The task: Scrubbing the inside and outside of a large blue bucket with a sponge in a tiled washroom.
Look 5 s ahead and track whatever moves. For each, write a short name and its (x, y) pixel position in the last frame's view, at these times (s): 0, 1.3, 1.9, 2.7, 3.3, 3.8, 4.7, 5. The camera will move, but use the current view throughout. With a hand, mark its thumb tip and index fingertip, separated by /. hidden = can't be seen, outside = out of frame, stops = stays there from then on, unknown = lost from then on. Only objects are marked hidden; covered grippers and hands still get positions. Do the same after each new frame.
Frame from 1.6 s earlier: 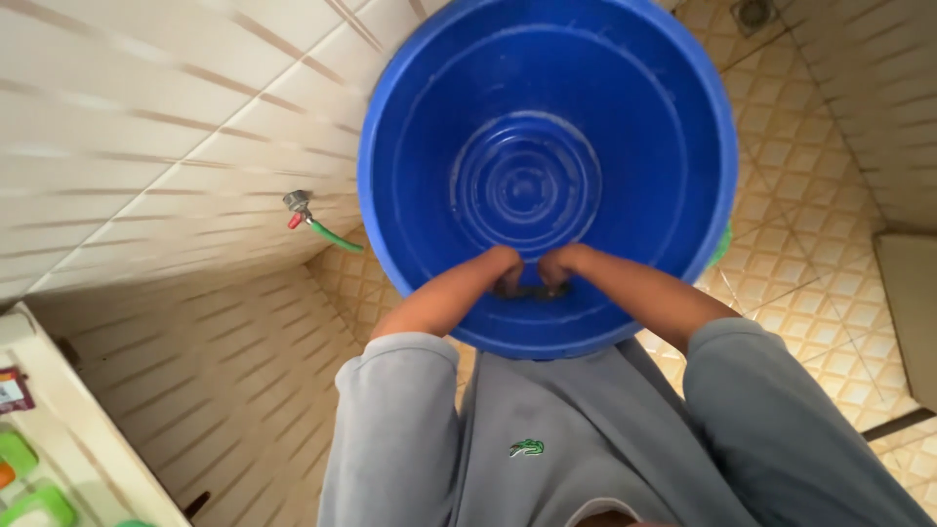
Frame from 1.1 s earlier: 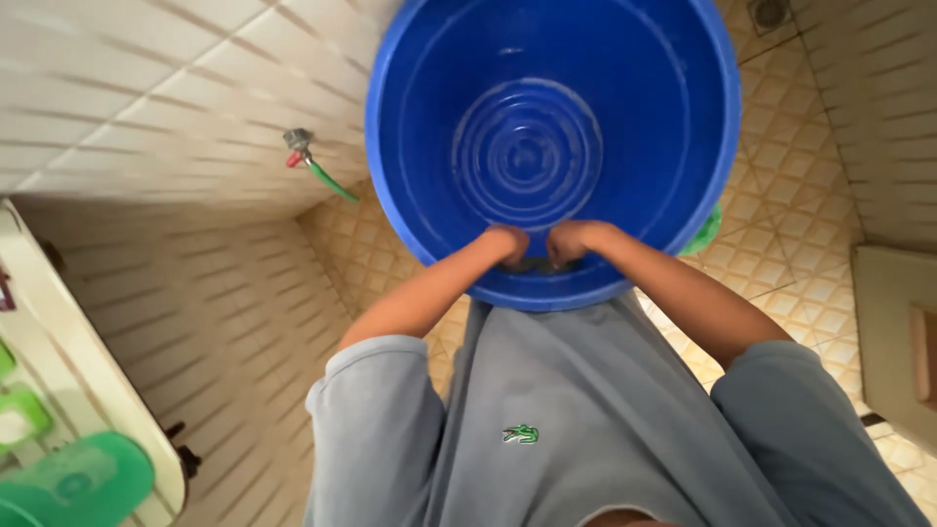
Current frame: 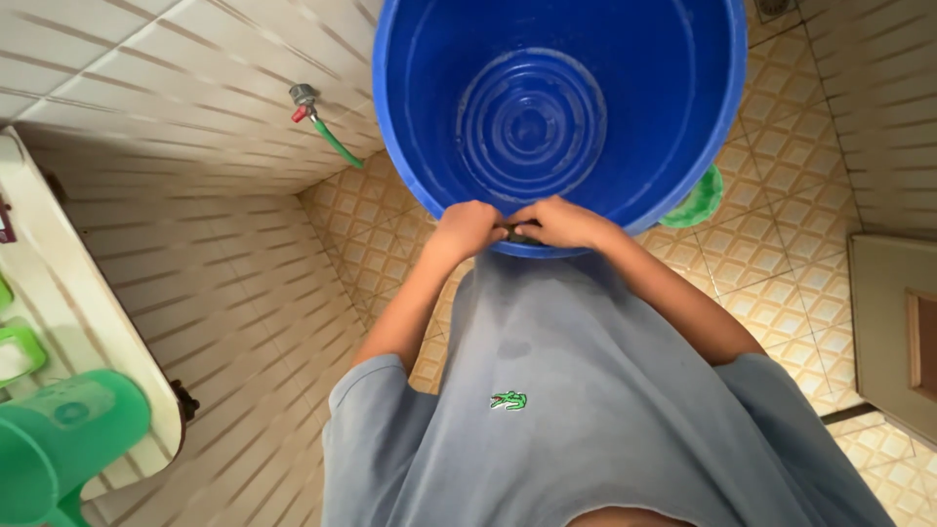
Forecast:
large blue plastic bucket: (553, 102) (541, 132) (544, 141) (544, 161) (547, 151) (552, 141) (545, 136) (543, 139)
dark green scouring sponge: (517, 233) (594, 238) (538, 255) (465, 258) (462, 243) (501, 245) (574, 233) (609, 220)
left hand: (504, 236)/(496, 231) (589, 254)/(586, 243) (523, 269)/(533, 253) (452, 272)/(460, 259) (445, 244)/(451, 229) (489, 239)/(483, 242) (563, 244)/(557, 239) (605, 237)/(595, 237)
right hand: (517, 233)/(505, 224) (610, 245)/(598, 232) (558, 268)/(541, 251) (476, 278)/(467, 259) (461, 246)/(454, 238) (504, 249)/(496, 248) (580, 236)/(574, 237) (618, 219)/(605, 221)

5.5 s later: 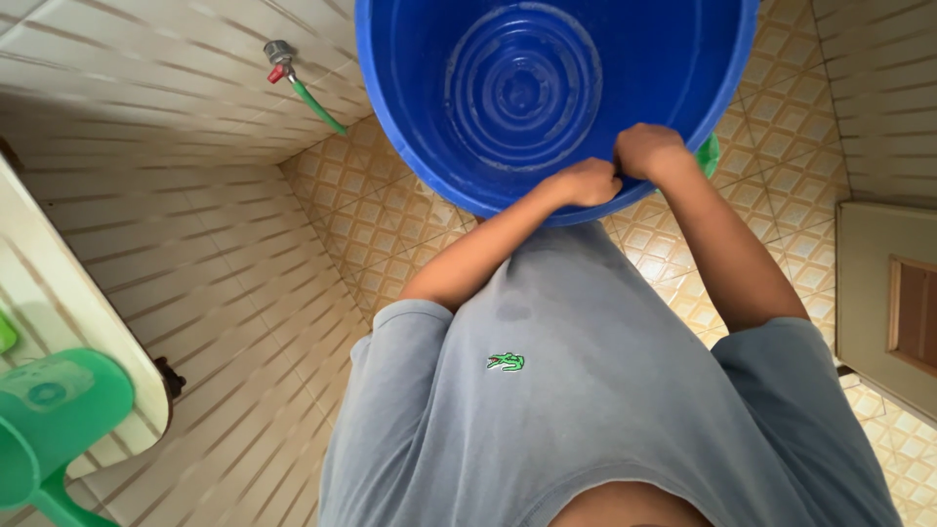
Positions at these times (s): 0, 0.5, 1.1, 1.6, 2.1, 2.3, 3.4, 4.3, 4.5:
dark green scouring sponge: (618, 170) (583, 177) (529, 177) (510, 179) (484, 173) (485, 172) (553, 176) (614, 170) (618, 175)
left hand: (619, 182)/(608, 187) (580, 190)/(572, 191) (525, 189)/(519, 188) (499, 183)/(494, 182) (469, 172)/(466, 163) (475, 174)/(468, 164) (540, 192)/(532, 193) (608, 192)/(594, 191) (603, 220)/(587, 201)
right hand: (623, 164)/(620, 164) (586, 178)/(578, 176) (528, 190)/(520, 182) (503, 190)/(499, 181) (481, 182)/(473, 167) (480, 184)/(474, 170) (553, 193)/(542, 181) (611, 183)/(605, 171) (620, 213)/(608, 175)

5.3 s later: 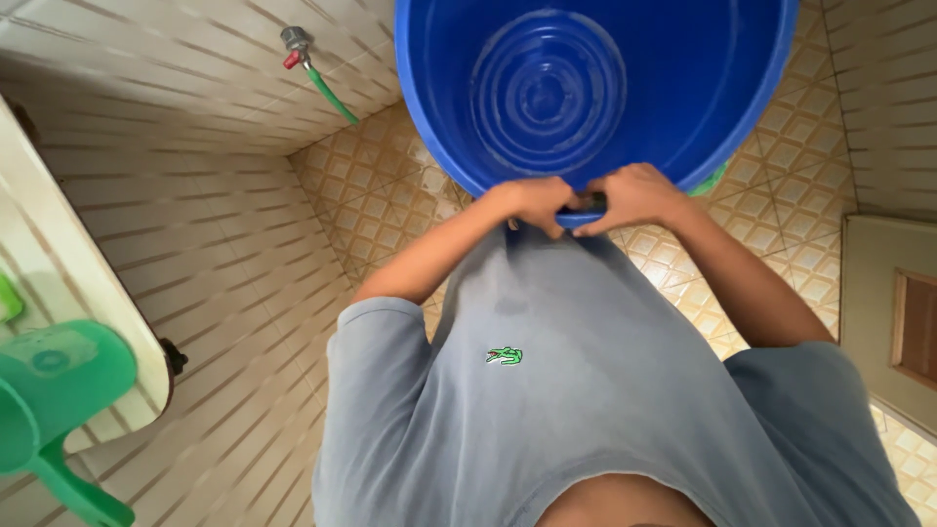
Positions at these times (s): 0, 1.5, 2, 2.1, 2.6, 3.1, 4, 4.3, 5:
large blue plastic bucket: (586, 91) (561, 98) (558, 94) (558, 93) (570, 93) stops
dark green scouring sponge: (586, 202) (595, 194) (610, 187) (609, 190) (555, 207) (530, 212) (607, 203) (620, 201) (581, 211)
left hand: (556, 238)/(578, 218) (563, 239)/(572, 216) (602, 209)/(596, 197) (598, 208)/(595, 196) (546, 220)/(548, 212) (516, 220)/(518, 213) (584, 222)/(591, 212) (598, 218)/(608, 209) (565, 227)/(573, 217)
right hand: (581, 242)/(590, 202) (581, 225)/(593, 197) (602, 201)/(611, 187) (601, 202)/(615, 194) (558, 218)/(559, 213) (526, 229)/(528, 215) (611, 221)/(601, 207) (624, 219)/(618, 204) (587, 228)/(579, 213)

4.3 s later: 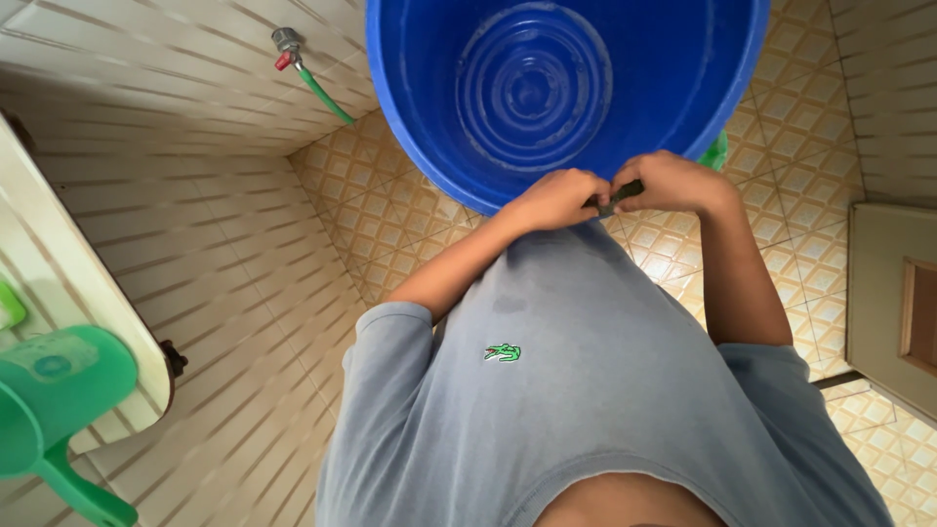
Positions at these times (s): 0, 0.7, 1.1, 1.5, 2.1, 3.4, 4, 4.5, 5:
large blue plastic bucket: (561, 88) (566, 88) (567, 91) (568, 90) (565, 82) (538, 102) (520, 108) (516, 106) (508, 102)
dark green scouring sponge: (615, 196) (576, 207) (551, 212) (542, 207) (555, 187) (551, 100) (528, 44) (542, 27) (568, 24)
left hand: (593, 213)/(603, 204) (560, 222)/(567, 212) (535, 224)/(544, 211) (515, 231)/(536, 200) (522, 203)/(539, 186) (508, 108)/(530, 82) (482, 71)/(504, 27) (488, 53)/outside (551, 39)/outside
right hand: (619, 214)/(613, 199) (582, 223)/(574, 208) (557, 231)/(553, 210) (568, 236)/(545, 203) (576, 213)/(561, 185) (575, 121)/(554, 90) (555, 66)/(527, 33) (549, 53)/(545, 18) (570, 41)/(585, 23)

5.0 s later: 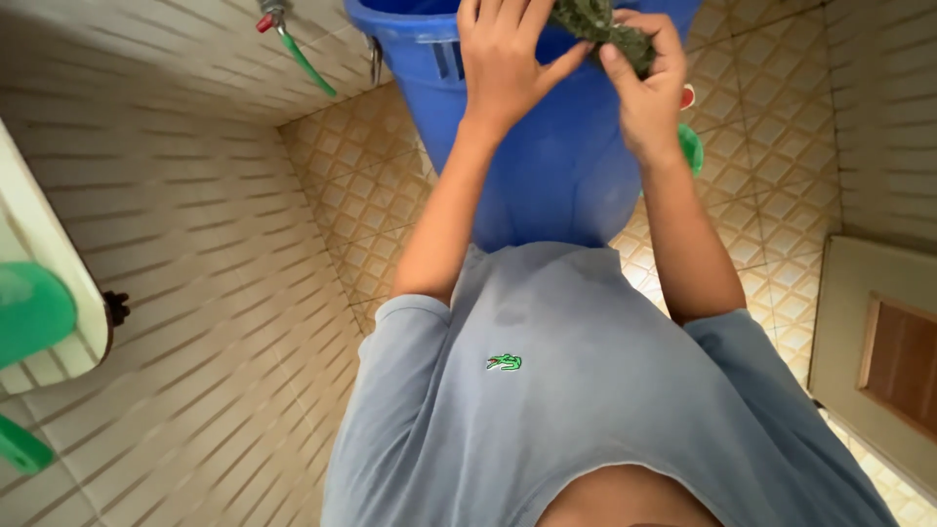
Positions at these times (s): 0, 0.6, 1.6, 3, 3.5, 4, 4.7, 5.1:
large blue plastic bucket: (534, 105) (545, 85) (557, 90) (546, 98) (553, 89) (597, 77) (610, 61) (617, 63)
dark green scouring sponge: (603, 29) (599, 50) (610, 61) (634, 128) (680, 151) (660, 169) (693, 154) (669, 145)
left hand: (584, 44)/outside (553, 32)/outside (563, 45)/(570, 12) (625, 151)/(670, 88) (683, 145)/(732, 78) (651, 130)/(721, 62) (720, 120)/(724, 93) (844, 164)/(865, 152)
right hand: (604, 47)/(622, 30) (615, 76)/(632, 72) (623, 43)/(637, 5) (615, 123)/(633, 109) (721, 122)/(710, 111) (696, 151)/(703, 133) (689, 137)/(688, 116) (706, 167)/(708, 128)

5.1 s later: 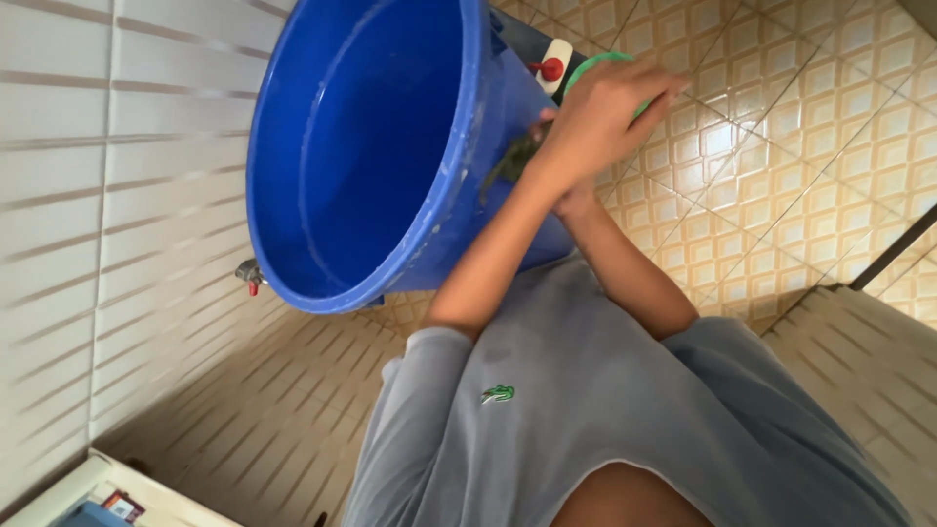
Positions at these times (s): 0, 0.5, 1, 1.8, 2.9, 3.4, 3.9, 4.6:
large blue plastic bucket: (403, 154) (422, 138) (416, 137) (435, 126) (395, 158) (341, 217) (357, 250) (393, 282)
dark green scouring sponge: (518, 157) (625, 113) (604, 88) (605, 80) (622, 97) (536, 119) (492, 178) (457, 290)
left hand: (659, 104)/(671, 81) (603, 106)/(604, 98) (583, 123)/(584, 99) (599, 108)/(600, 76) (619, 70)/(634, 46) (533, 245)/(544, 221) (411, 303)/(398, 277) (423, 301)/(396, 284)
right hand: (560, 158)/(545, 117) (646, 106)/(635, 79) (589, 86)/(605, 71) (597, 89)/(609, 79) (626, 97)/(606, 73) (527, 136)/(547, 101) (482, 199)/(497, 165) (445, 312)/(429, 305)

